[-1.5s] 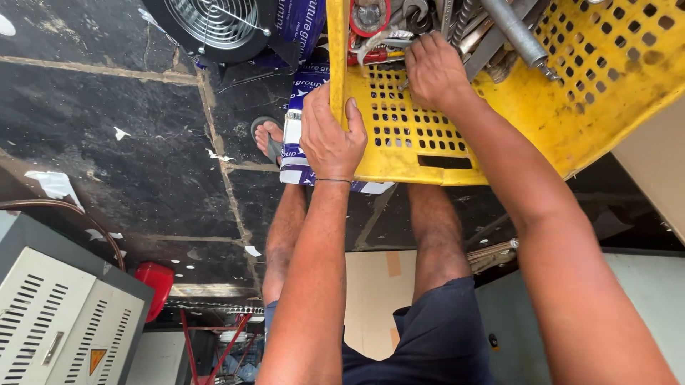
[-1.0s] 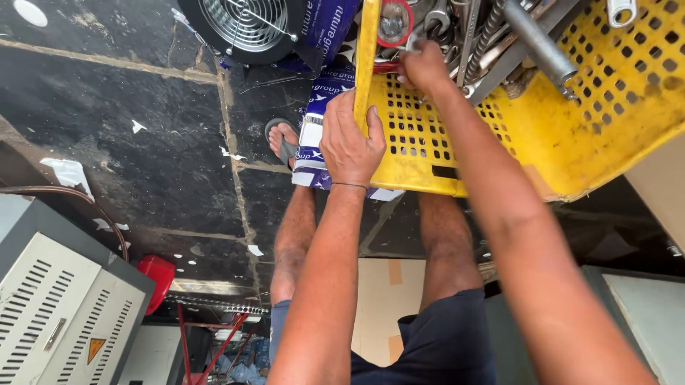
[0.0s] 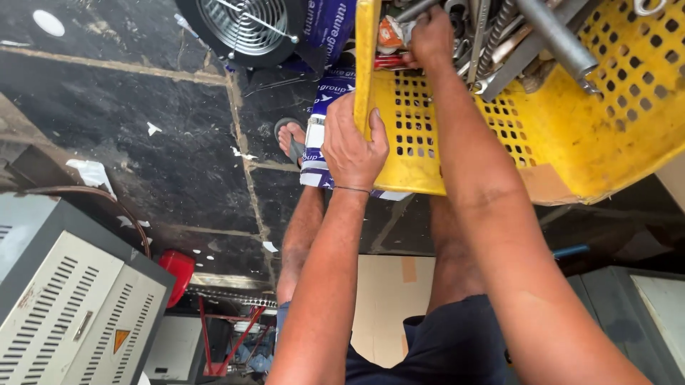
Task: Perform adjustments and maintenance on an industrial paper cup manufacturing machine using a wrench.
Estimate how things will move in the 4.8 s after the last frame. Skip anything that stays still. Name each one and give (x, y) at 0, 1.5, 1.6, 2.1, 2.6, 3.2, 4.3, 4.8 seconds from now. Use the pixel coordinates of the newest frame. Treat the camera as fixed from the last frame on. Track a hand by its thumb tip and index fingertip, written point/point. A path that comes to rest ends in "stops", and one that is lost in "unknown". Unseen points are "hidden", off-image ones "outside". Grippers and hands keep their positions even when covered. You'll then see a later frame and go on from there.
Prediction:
yellow plastic tool crate: (508, 94) (516, 94) (520, 94) (534, 107) (564, 198) (564, 198) (564, 198) (567, 144)
silver double open-ended wrench: hidden hidden hidden (395, 45) outside outside (542, 297) (576, 204)
left hand: (370, 109)/(350, 90) (374, 112)/(353, 92) (376, 111)/(354, 91) (381, 112)/(362, 90) (323, 261)/(278, 225) outside (250, 384)/(227, 356) (371, 127)/(343, 115)
right hand: (421, 17)/(424, 4) (406, 30)/(418, 22) (409, 27)/(421, 16) (401, 52)/(406, 32) outside outside (540, 290)/(542, 284) (583, 1)/outside

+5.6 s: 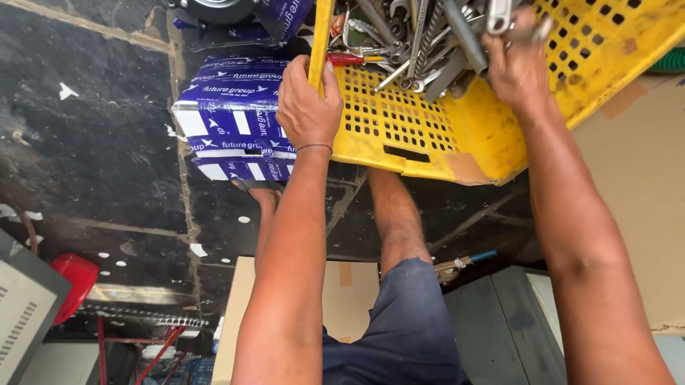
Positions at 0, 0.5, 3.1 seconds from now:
yellow plastic tool crate: (460, 75) (456, 85) (462, 11)
silver double open-ended wrench: (524, 32) (510, 161) hidden
left hand: (326, 65)/(307, 60) (329, 67)/(309, 62) (331, 82)/(312, 66)
right hand: (494, 35)/(503, 29) (626, 141)/(555, 121) outside

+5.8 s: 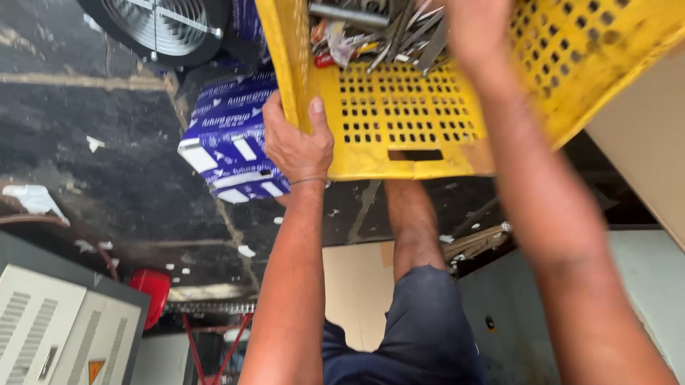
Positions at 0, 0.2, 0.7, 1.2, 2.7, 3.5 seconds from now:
yellow plastic tool crate: (439, 75) (449, 70) (442, 86) (434, 92) (438, 93) (440, 90)
right hand: (435, 0)/(438, 15) (410, 64)/(415, 51) (399, 19)/(403, 24) (301, 14)/(315, 8) (439, 69)/(432, 55) (465, 41)/(462, 37)

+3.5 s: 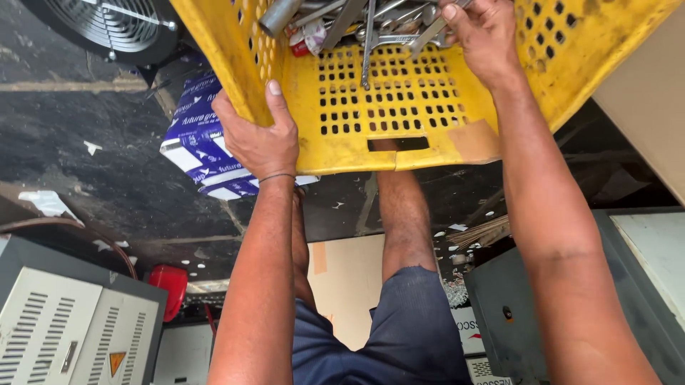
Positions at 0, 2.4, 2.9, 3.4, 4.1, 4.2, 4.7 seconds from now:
yellow plastic tool crate: (407, 70) (381, 53) (389, 45) (402, 57) (316, 205) (316, 205) hidden
left hand: (271, 80)/(235, 81) (274, 91)/(236, 90) (279, 83)/(241, 82) (286, 75)/(245, 73) (234, 364)/(216, 342) outside/(218, 377) outside
right hand: (441, 13)/(438, 8) outside outside outside outside outside outside

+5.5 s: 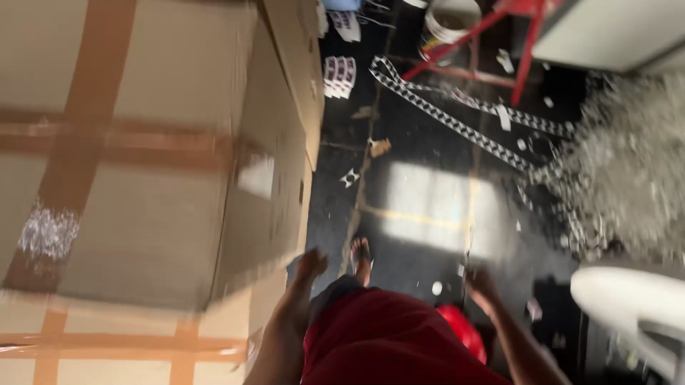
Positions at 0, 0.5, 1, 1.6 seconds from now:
long silver open-ended wrench: (468, 273) (452, 76) outside hidden
left hand: (331, 253)/(319, 246) (358, 72)/(350, 71) outside outside
right hand: (466, 271)/(467, 278) (490, 140)/(491, 153) outside outside

